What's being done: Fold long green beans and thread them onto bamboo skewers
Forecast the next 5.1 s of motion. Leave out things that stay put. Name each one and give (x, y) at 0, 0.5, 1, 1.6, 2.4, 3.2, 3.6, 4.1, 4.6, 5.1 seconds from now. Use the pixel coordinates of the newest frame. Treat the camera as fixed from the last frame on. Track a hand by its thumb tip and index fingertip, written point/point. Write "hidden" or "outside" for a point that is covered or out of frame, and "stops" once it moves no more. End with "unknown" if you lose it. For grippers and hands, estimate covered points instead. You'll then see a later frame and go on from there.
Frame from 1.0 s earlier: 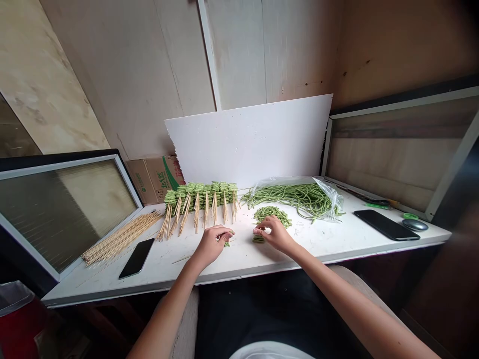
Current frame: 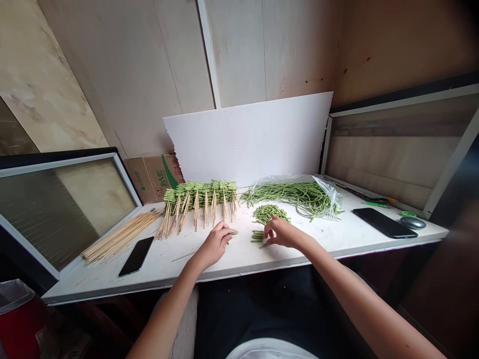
long green bean: (231, 234) (233, 235) (233, 241) (235, 240) (224, 241) (227, 238) (226, 238) (226, 241) (231, 239) (234, 239)
left hand: (232, 235)/(239, 233) (233, 236)/(239, 233) (240, 242)/(242, 232) (240, 238)/(243, 238) (233, 240)/(239, 246) (233, 234)/(241, 228) (235, 236)/(240, 230) (231, 232)/(235, 223) (239, 240)/(244, 225) (239, 240)/(240, 239)
right hand: (265, 245)/(266, 242) (260, 236)/(262, 239) (243, 243)/(243, 240) (241, 240)/(243, 238) (243, 241)/(244, 243) (254, 222)/(255, 226) (269, 267)/(266, 257) (259, 236)/(261, 237) (243, 240)/(241, 233) (244, 240)/(245, 236)

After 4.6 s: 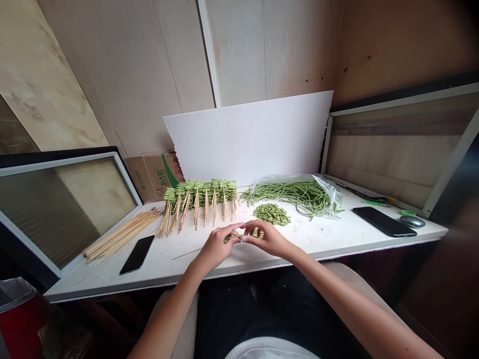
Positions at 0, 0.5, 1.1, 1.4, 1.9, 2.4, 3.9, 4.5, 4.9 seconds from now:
long green bean: (231, 237) (234, 237) (232, 243) (225, 243) (234, 240) (233, 238) (227, 240) (230, 246) (229, 247)
left hand: (239, 238)/(244, 223) (239, 238)/(241, 238) (239, 243)/(245, 251) (234, 241)/(240, 248) (240, 241)/(243, 242) (239, 238)/(243, 223) (232, 229)/(236, 233) (239, 232)/(239, 226) (239, 232)/(237, 225)
right hand: (243, 238)/(241, 232) (244, 239)/(245, 234) (245, 242)/(243, 246) (257, 224)/(259, 227) (254, 230)/(258, 231) (244, 237)/(242, 234) (246, 234)/(248, 236) (236, 241)/(233, 231) (248, 262)/(253, 252)

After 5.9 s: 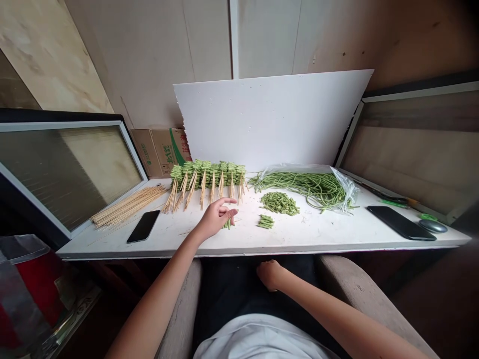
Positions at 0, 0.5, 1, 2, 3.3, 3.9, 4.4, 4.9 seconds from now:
bamboo skewer with green bean pieces: (186, 233) (186, 233) (186, 233) (186, 233) (186, 233) (186, 233) (186, 233) (216, 223)
long green bean: (228, 221) (229, 222) (230, 222) (246, 210) (244, 216) (248, 218) hidden hidden
left hand: (239, 209)/(237, 204) (239, 209)/(237, 204) (240, 208)/(239, 203) (252, 209)/(251, 209) (247, 208)/(246, 215) (249, 212)/(248, 213) (237, 211)/(235, 212) (211, 228)/(209, 222)
right hand: (265, 288)/(260, 281) (269, 288)/(259, 282) (272, 213)/(272, 212) (257, 210)/(255, 210) (258, 214)/(255, 210) (253, 221)/(250, 220) (292, 200)/(296, 205) (294, 196)/(295, 200)

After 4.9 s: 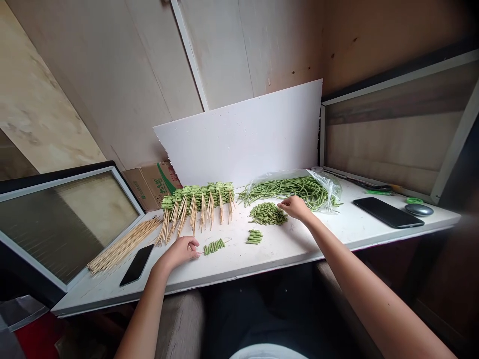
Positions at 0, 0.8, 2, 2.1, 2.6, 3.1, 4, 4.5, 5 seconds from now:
bamboo skewer with green bean pieces: (212, 247) (215, 216) (224, 213) stops
short green bean piece: hidden (249, 197) (241, 204) (240, 204) (240, 205) (240, 205) (243, 204) (242, 205) (238, 205)
left hand: (200, 255)/(199, 248) (195, 226)/(195, 229) (200, 229)/(202, 229) (200, 229)/(202, 229) (200, 229)/(202, 230) (200, 229)/(203, 230) (198, 229)/(201, 230) (199, 230)/(203, 232) (196, 228)/(199, 228)
right hand: (278, 205)/(280, 209) (254, 200)/(251, 197) (250, 198)/(247, 203) (250, 199)/(247, 203) (249, 201)/(248, 204) (249, 201)/(245, 203) (246, 203)/(246, 204) (245, 204)/(245, 205) (241, 208)/(239, 205)

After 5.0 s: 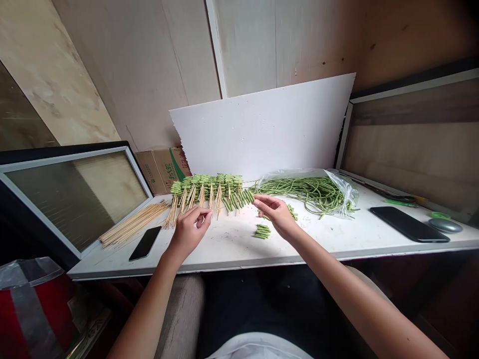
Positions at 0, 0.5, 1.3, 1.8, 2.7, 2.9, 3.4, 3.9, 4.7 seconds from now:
short green bean piece: hidden hidden hidden (253, 241) (262, 198) (261, 200) (259, 202) stops
right hand: (256, 201)/(253, 198) (261, 238)/(262, 237) (266, 238)/(263, 239) (260, 242)/(257, 243) (265, 199)/(261, 199) (264, 201)/(260, 202) (262, 203)/(261, 204) (259, 206)/(261, 206) (261, 203)/(258, 203)

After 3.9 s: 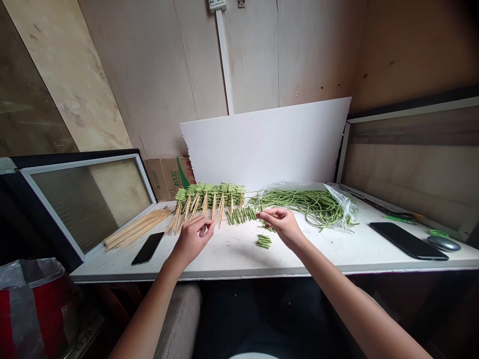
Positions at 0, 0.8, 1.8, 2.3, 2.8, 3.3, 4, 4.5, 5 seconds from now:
short green bean piece: hidden hidden hidden hidden hidden hidden (262, 236) (261, 224) (262, 213)
right hand: (262, 215)/(263, 215) (263, 212)/(261, 212) (264, 210)/(259, 208) (263, 251)/(264, 247) (270, 232)/(266, 236) (268, 229)/(268, 235) (266, 236)/(263, 235) (261, 225)/(263, 225) (264, 212)/(262, 218)

